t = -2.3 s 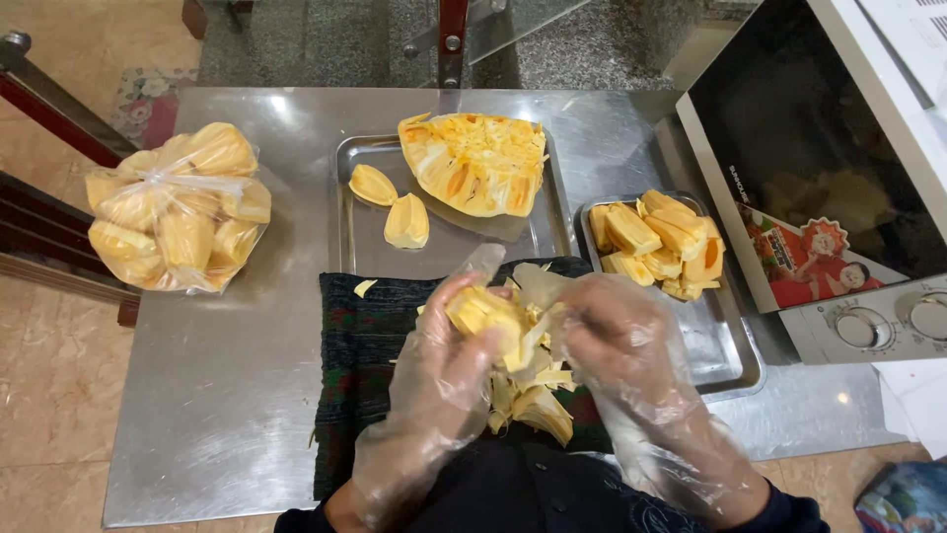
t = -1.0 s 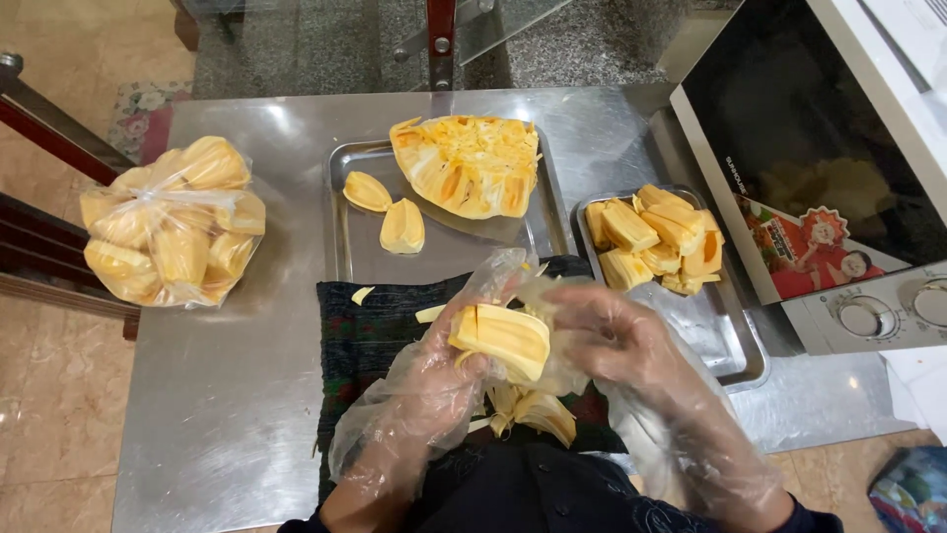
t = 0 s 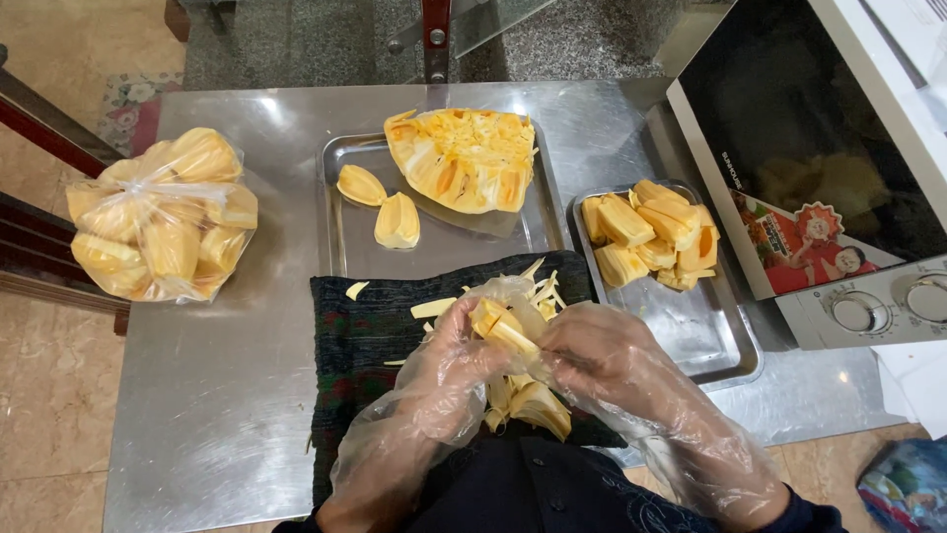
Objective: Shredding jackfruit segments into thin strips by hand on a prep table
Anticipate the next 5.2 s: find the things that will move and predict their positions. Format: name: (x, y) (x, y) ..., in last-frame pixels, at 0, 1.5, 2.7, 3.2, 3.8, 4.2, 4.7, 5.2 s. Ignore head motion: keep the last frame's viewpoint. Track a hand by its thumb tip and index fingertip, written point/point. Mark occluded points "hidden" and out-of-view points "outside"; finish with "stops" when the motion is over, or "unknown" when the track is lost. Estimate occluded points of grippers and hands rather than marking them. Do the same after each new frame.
yellow jackfruit segment: (503, 329) (481, 311) (508, 333) (510, 333) (488, 314) (473, 310) (467, 321) (449, 331)
thin jackfruit strip: hidden hidden hidden hidden (564, 318) (566, 308) (570, 313) (586, 298)
left hand: (513, 350)/(498, 302) (494, 345)/(475, 281) (510, 346)/(514, 296) (516, 357)/(518, 304) (499, 336)/(477, 288) (472, 338)/(454, 284) (449, 341)/(454, 291) (430, 330)/(457, 310)
right hand: (541, 361)/(542, 348) (565, 325)/(557, 314) (537, 341)/(537, 334) (542, 351)/(545, 336) (585, 314)/(590, 305) (606, 308)/(605, 293) (616, 303)/(612, 288) (637, 299)/(639, 290)

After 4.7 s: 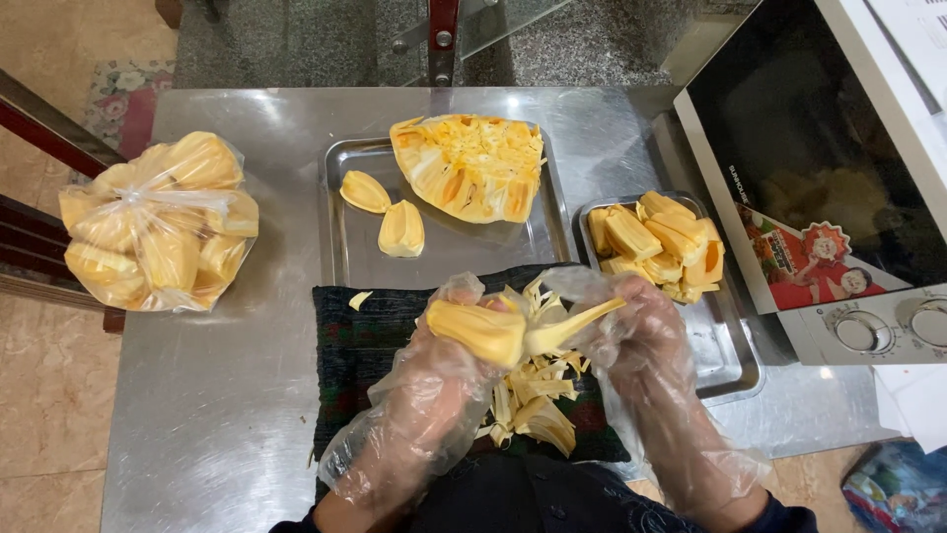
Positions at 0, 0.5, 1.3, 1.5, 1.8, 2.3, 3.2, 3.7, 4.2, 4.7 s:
yellow jackfruit segment: (476, 332) (460, 344) (504, 389) (496, 382) (502, 384) (508, 387) (433, 371) (439, 374) (437, 376) (451, 383)
thin jackfruit strip: (577, 321) (595, 308) (568, 318) (563, 320) hidden hidden hidden hidden hidden hidden
left hand: (458, 353)/(462, 300) (440, 343)/(468, 322) (500, 339)/(509, 330) (500, 341)/(503, 335) (502, 351)/(506, 344) (519, 371)/(522, 361) (417, 343)/(429, 341) (421, 345)/(432, 340) (420, 344)/(435, 336) (441, 355)/(451, 351)
right hand: (624, 313)/(620, 297) (647, 311)/(650, 302) (648, 368)/(604, 367) (643, 333)/(635, 313) (577, 361)/(570, 312) (545, 365)/(545, 356) (562, 358)/(544, 312) (592, 350)/(565, 326) (559, 356)/(570, 301) (577, 353)/(574, 294)

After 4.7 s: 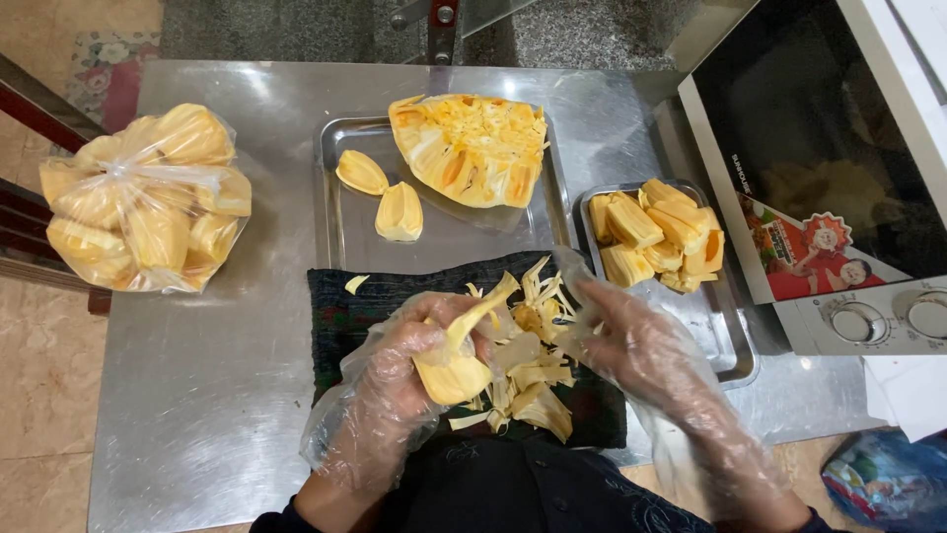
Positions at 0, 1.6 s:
yellow jackfruit segment: (451, 372) (487, 375)
left hand: (440, 342)/(451, 339) (493, 317)/(506, 316)
right hand: (577, 342)/(574, 281) (693, 298)/(694, 299)

